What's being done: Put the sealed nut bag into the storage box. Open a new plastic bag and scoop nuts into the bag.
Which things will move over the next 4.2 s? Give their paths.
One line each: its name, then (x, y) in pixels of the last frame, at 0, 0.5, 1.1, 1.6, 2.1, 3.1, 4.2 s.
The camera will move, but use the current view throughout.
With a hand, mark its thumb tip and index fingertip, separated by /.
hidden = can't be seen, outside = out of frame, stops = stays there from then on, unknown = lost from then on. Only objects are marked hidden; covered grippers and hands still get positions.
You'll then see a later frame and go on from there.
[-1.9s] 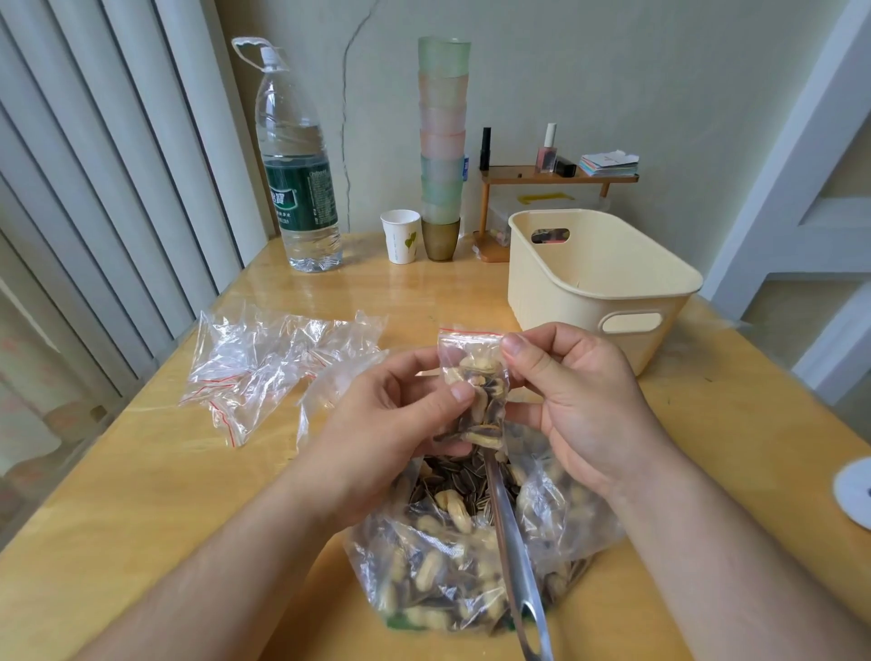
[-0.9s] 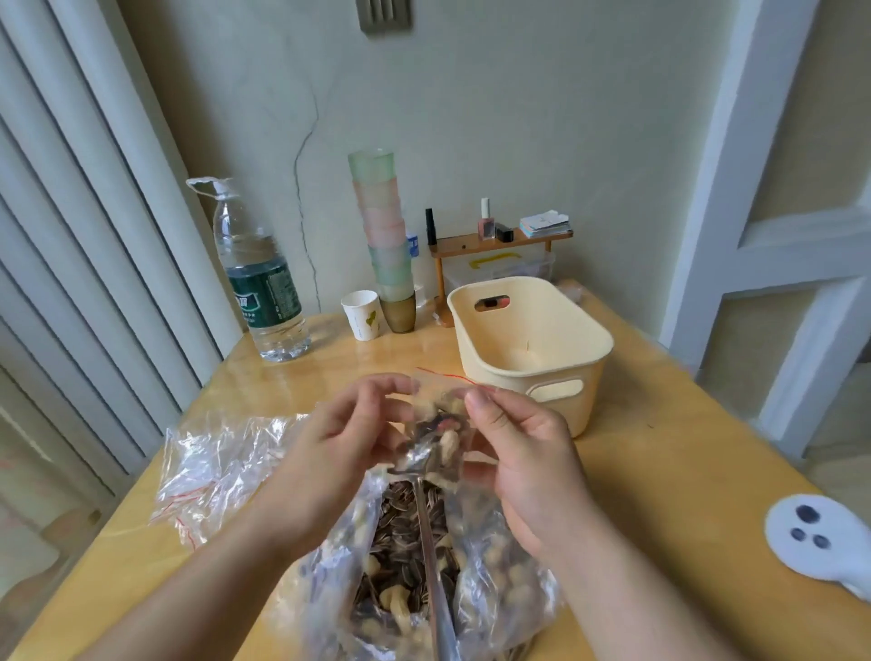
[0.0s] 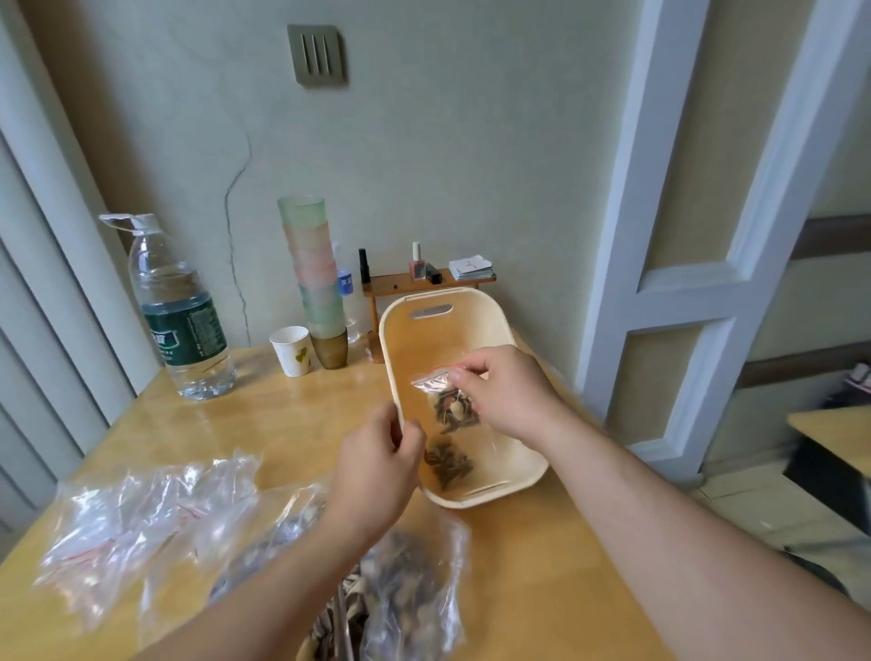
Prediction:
small clear zip bag of nuts: (449, 399) (478, 472) (443, 483) (466, 465) hidden hidden hidden
cream plastic storage box: (456, 388) (462, 401) (467, 407) (450, 399) (439, 408) stops
small clear zip bag with red seal: hidden hidden hidden hidden hidden (237, 469) (333, 505)
left hand: (410, 418)/(405, 446) (412, 437)/(398, 463) (411, 443)/(401, 466) (406, 410)/(396, 435) (365, 418)/(363, 430) (224, 471)/(227, 464) (196, 466)/(219, 458)
right hand: (452, 370)/(446, 380) (505, 437)/(484, 424) (455, 476)/(450, 466) (498, 383)/(458, 373) (359, 496)/(339, 501) (332, 498)/(319, 478) (341, 470)/(350, 445)

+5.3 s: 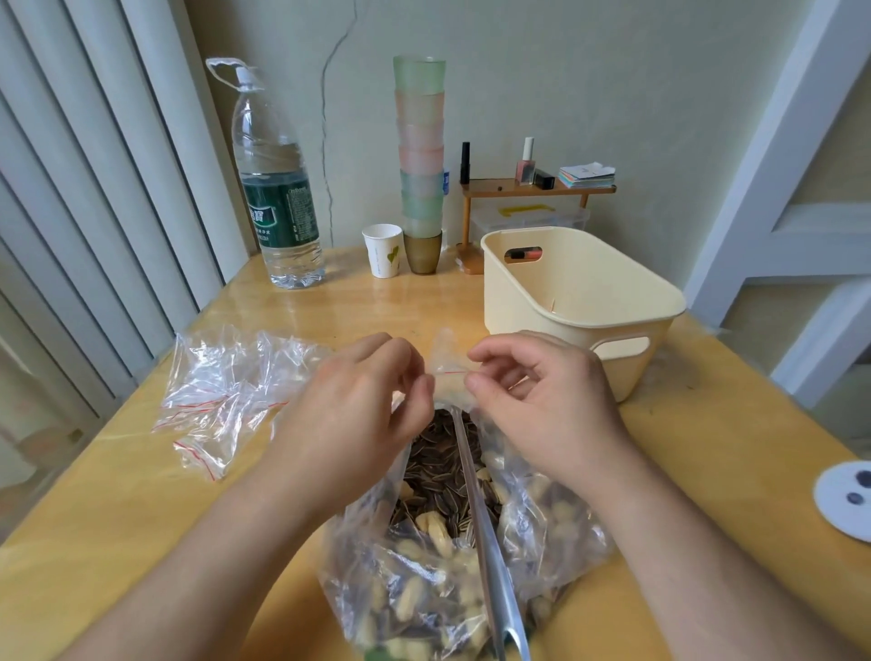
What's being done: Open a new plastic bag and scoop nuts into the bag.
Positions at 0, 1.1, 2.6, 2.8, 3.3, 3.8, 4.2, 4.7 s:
small clear zip bag with red seal: (449, 369) (460, 344) (434, 405) (432, 411) (426, 412) (385, 411) (365, 493) (383, 511)
long metal ladle: (486, 532) (486, 532) (486, 532) (486, 532) (486, 532) (533, 427) (462, 381) (499, 394)
left hand: (432, 376)/(415, 387) (404, 345)/(403, 363) (481, 422)/(456, 380) (485, 436)/(463, 377) (461, 435)/(448, 364) (419, 406)/(408, 371) (417, 485)/(411, 460) (423, 496)/(444, 486)
right hand: (471, 380)/(464, 363) (496, 360)/(488, 342) (462, 375)/(470, 379) (455, 385)/(472, 381) (470, 365)/(471, 366) (476, 398)/(463, 399) (464, 403)/(516, 443) (479, 410)/(513, 458)

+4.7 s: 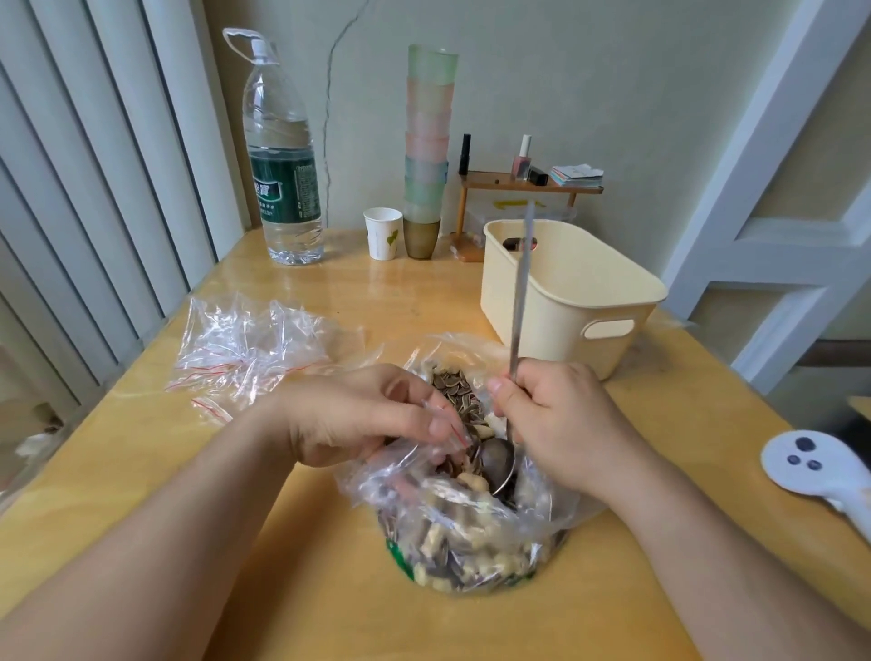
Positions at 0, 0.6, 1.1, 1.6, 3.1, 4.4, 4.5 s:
small clear zip bag with red seal: (408, 457) (371, 438) (427, 369) (446, 382) (443, 384) (438, 381) (438, 377)
long metal ladle: (514, 357) (550, 333) (574, 277) (621, 272) (577, 324) (581, 370) (592, 369)
left hand: (448, 441)/(460, 439) (411, 430)/(422, 433) (458, 387)/(441, 330) (487, 391)/(456, 341) (491, 383)/(459, 339) (479, 376)/(449, 336) (476, 371)/(447, 333)
right hand: (491, 374)/(519, 417) (517, 346)/(508, 373) (532, 294)/(525, 321) (540, 302)/(536, 313) (510, 334)/(510, 342) (503, 357)/(505, 357) (507, 353)/(506, 353)

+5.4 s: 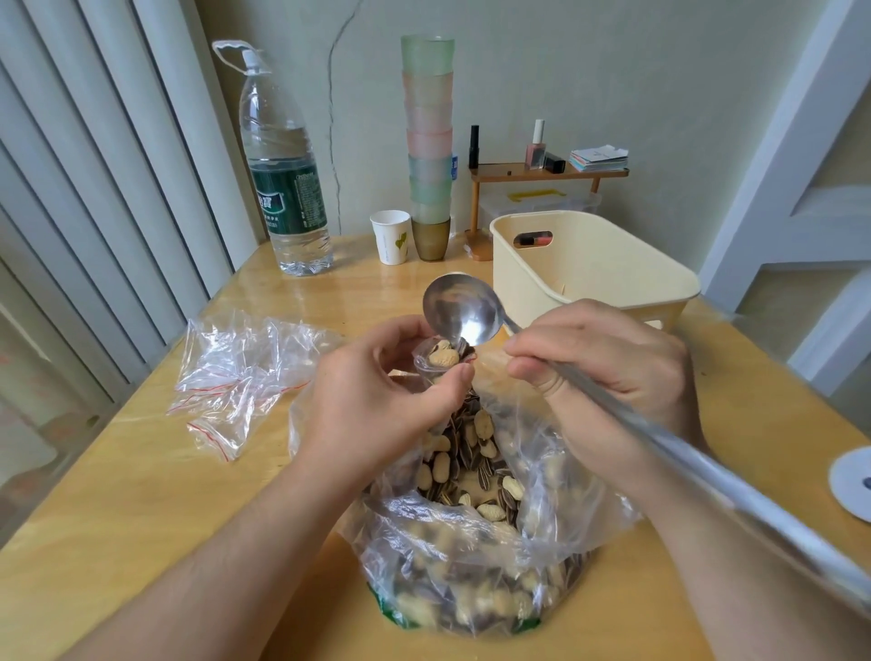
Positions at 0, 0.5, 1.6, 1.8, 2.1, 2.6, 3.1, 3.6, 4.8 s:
small clear zip bag with red seal: (429, 382) (408, 374) (409, 381) (410, 399) (389, 403) (391, 393) (418, 388) (438, 404) (448, 406)
long metal ladle: (606, 402) (650, 313) (544, 308) (507, 344) (500, 347) (535, 342) (616, 295) (633, 295) (607, 405)
left hand: (467, 373)/(443, 331) (444, 354)/(407, 301) (446, 349)/(441, 339) (464, 373)/(454, 361) (440, 364)/(430, 356) (425, 368)/(429, 362) (453, 388)/(440, 339) (484, 410)/(463, 357) (470, 393)/(461, 362)
right hand: (512, 353)/(508, 349) (562, 301)/(549, 318) (507, 346)/(536, 396) (469, 392)/(475, 410) (453, 395)/(464, 405) (485, 368)/(486, 390) (568, 301)/(561, 317) (556, 309)/(546, 337) (501, 355)/(498, 362)

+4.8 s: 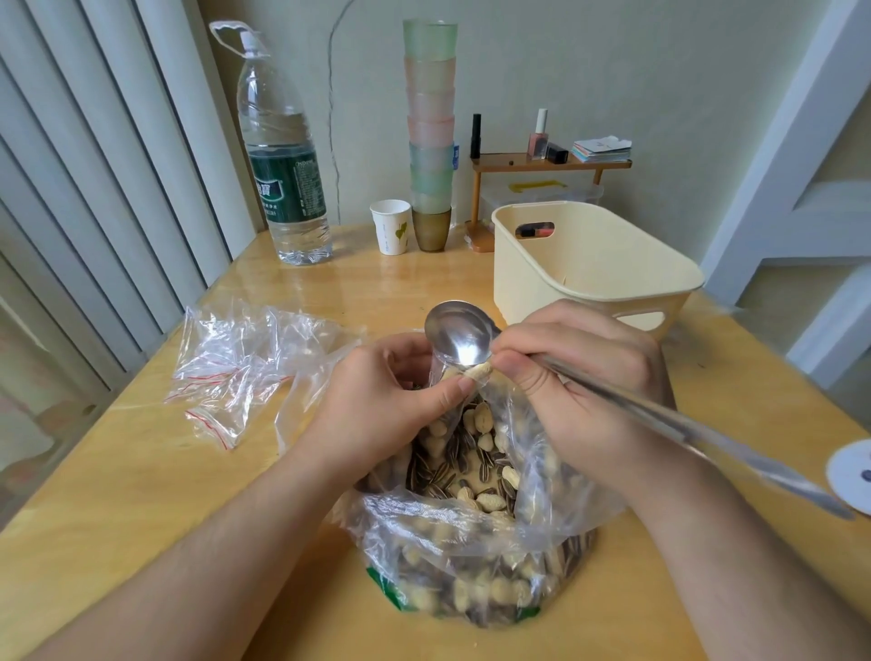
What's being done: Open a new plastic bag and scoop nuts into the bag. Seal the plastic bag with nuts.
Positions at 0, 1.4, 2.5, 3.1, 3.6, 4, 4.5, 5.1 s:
small clear zip bag with red seal: (449, 395) (460, 368) (444, 351) (435, 364) (447, 359) (440, 355) (440, 355) (450, 357)
long metal ladle: (612, 394) (512, 495) stops
left hand: (472, 382)/(463, 352) (444, 352)/(440, 320) (424, 328)/(411, 300) (411, 307)/(414, 318) (437, 323)/(438, 337) (420, 315)/(422, 321) (409, 310)/(427, 330) (432, 324)/(442, 329)
right hand: (504, 344)/(501, 352) (495, 330)/(494, 327) (466, 319)/(469, 315) (461, 319)/(459, 329) (473, 315)/(468, 319) (469, 326)/(464, 320) (478, 323)/(476, 327) (477, 324)/(475, 330)

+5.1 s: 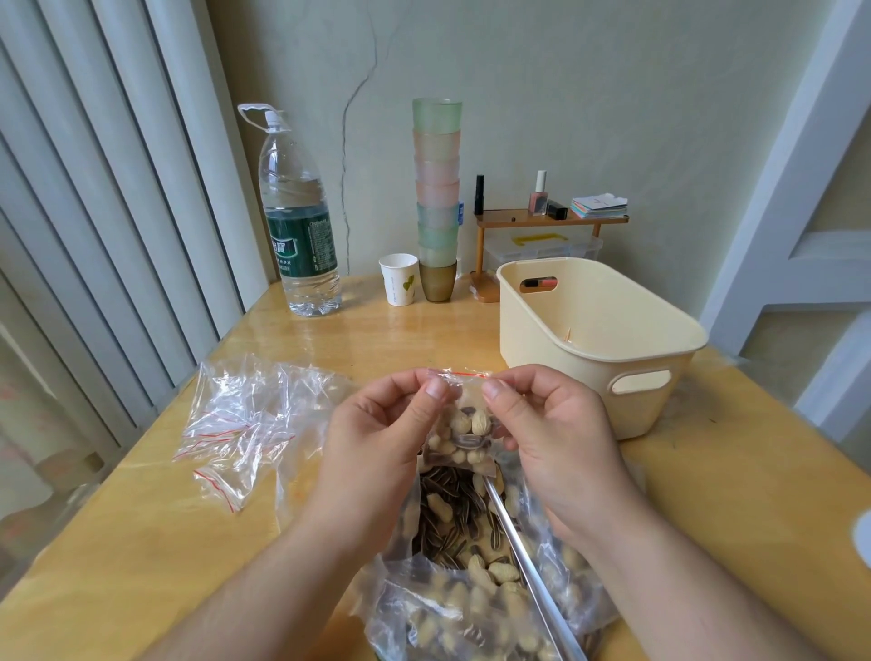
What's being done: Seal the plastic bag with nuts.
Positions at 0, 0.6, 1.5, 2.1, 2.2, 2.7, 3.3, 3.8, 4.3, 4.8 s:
small clear zip bag with red seal: (460, 420) (455, 427) (465, 429) (463, 430) (465, 431) (465, 434) (467, 442) stops
left hand: (442, 388)/(452, 391) (441, 386)/(448, 398) (449, 391)/(457, 399) (447, 390)/(459, 397) (447, 387)/(459, 398) (451, 393)/(462, 402) (459, 398)/(464, 413) (457, 398)/(465, 406) (446, 390)/(453, 401) (441, 391)/(447, 409)
right hand: (486, 386)/(484, 393) (468, 393)/(468, 385) (465, 390)/(472, 385) (466, 392)/(473, 387) (471, 393)/(474, 387) (469, 395)/(472, 388) (463, 401)/(470, 409) (463, 402)/(470, 402) (463, 403)/(469, 402) (455, 398)/(467, 404)

